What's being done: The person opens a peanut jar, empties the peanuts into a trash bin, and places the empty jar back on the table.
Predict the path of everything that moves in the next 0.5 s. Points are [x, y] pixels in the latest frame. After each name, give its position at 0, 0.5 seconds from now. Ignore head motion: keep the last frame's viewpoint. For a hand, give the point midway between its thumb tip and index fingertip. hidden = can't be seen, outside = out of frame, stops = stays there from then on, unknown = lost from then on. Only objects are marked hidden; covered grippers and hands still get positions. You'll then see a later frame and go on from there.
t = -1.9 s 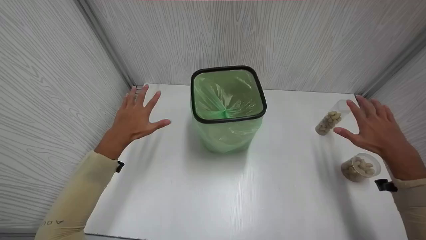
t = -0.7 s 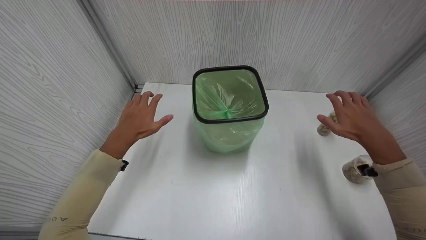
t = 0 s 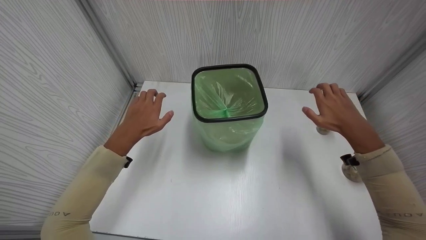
right hand: [306, 98] [295, 95]

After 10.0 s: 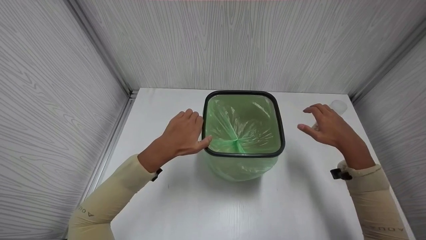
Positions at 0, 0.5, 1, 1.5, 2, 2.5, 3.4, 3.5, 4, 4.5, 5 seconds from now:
right hand: [299, 116] [307, 122] [319, 129] [327, 134] [333, 140] [340, 147] [355, 155] [356, 155] [358, 160] [358, 162] [355, 162]

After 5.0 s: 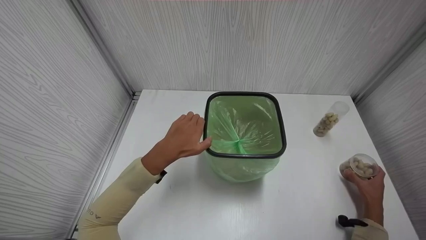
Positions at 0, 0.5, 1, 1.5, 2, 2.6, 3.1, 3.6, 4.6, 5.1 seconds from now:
short wide clear peanut jar: [359, 167] [358, 167] [358, 166] [354, 164] [354, 159] [352, 146] [347, 138] [347, 135] [343, 128] [341, 125]
right hand: [358, 163] [358, 163] [355, 162] [353, 160] [352, 154] [348, 144] [344, 137] [343, 133] [338, 126] [337, 124]

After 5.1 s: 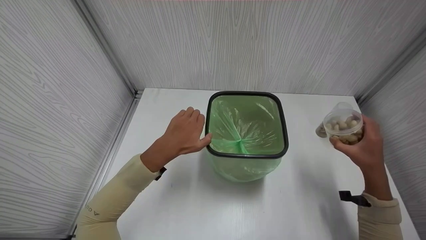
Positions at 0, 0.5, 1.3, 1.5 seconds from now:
short wide clear peanut jar: [344, 127] [343, 122] [331, 119] [327, 117]
left hand: [200, 126] [203, 120] [208, 113] [210, 112]
right hand: [340, 124] [340, 120] [328, 116] [324, 114]

